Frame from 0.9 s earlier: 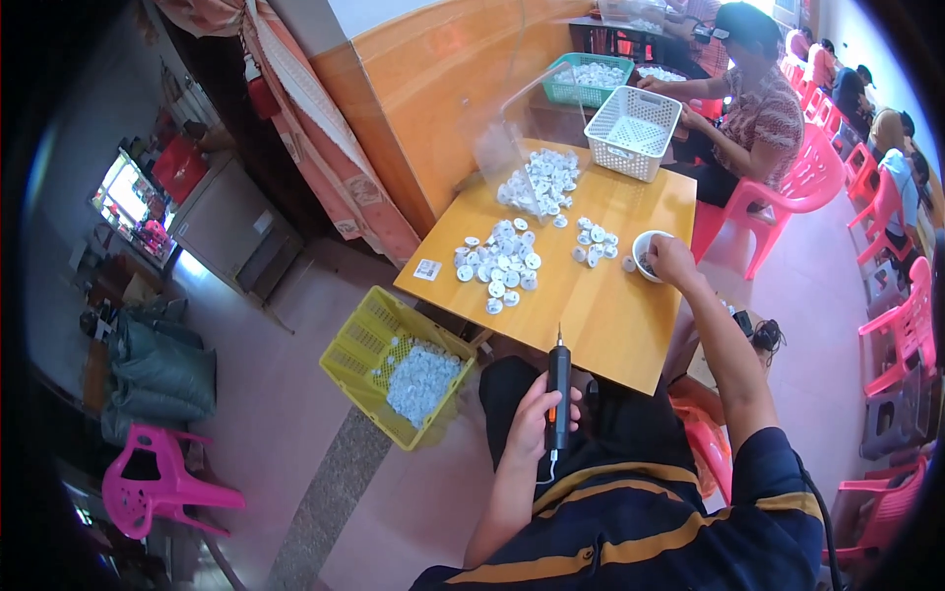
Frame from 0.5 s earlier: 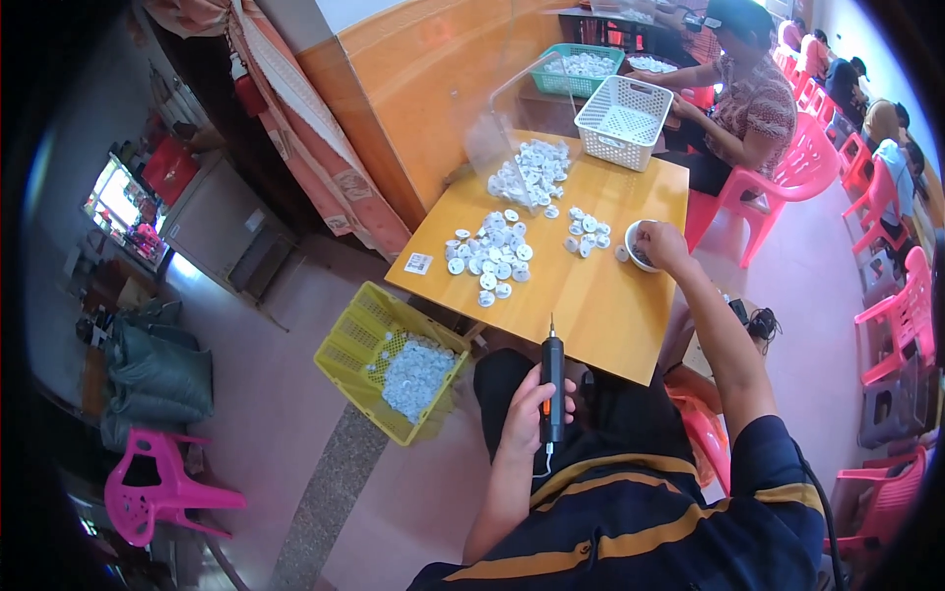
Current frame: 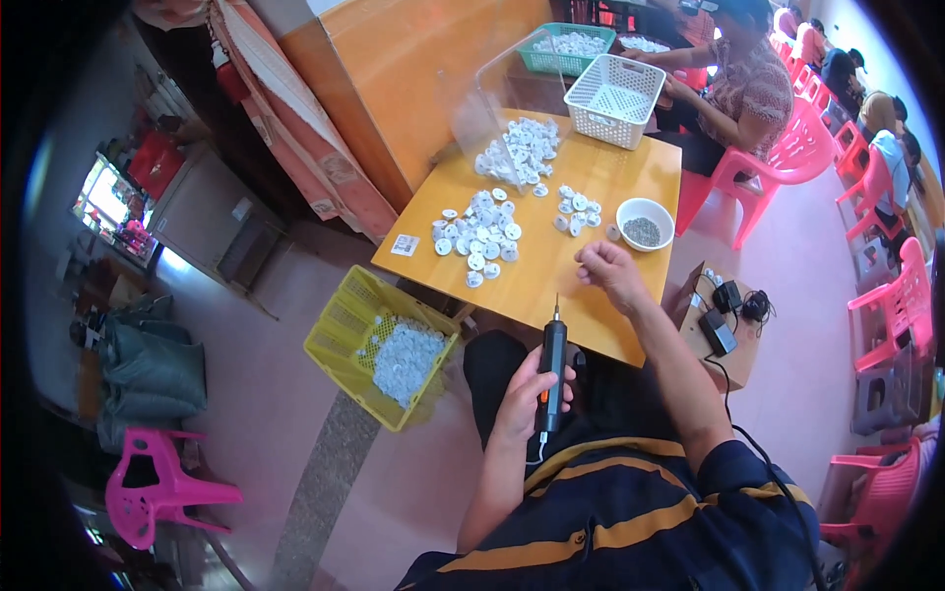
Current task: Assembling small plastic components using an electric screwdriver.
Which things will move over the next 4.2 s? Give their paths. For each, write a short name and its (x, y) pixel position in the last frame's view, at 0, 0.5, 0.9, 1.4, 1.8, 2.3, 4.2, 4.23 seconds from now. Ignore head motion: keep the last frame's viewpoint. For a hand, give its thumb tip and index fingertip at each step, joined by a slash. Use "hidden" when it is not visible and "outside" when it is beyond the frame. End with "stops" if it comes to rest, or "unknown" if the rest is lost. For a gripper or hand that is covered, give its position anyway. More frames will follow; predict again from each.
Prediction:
right hand: (583, 251)/(582, 255) (567, 280)/(568, 277) (564, 287)/(564, 285) (563, 293)/(562, 291) (569, 251)/(567, 249) (579, 230)/(578, 220) (553, 285)/(552, 288) (553, 288)/(552, 290)

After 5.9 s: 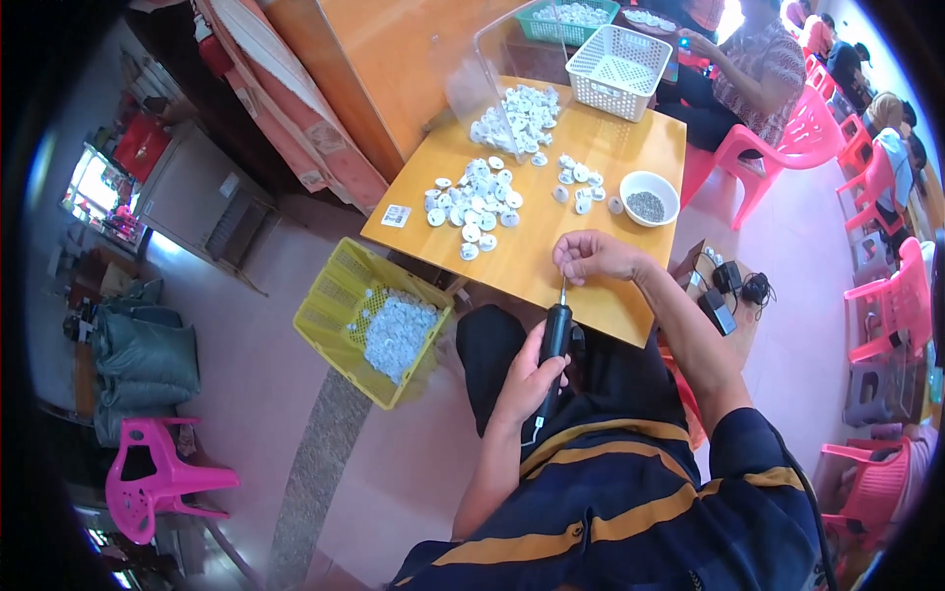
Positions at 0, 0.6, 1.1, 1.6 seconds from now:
left hand: (564, 361)/(556, 319) (558, 356)/(553, 315) (546, 350)/(538, 313) (549, 350)/(541, 315)
right hand: (565, 272)/(559, 266) (564, 262)/(548, 240) (589, 208)/(582, 194) (589, 219)/(586, 211)

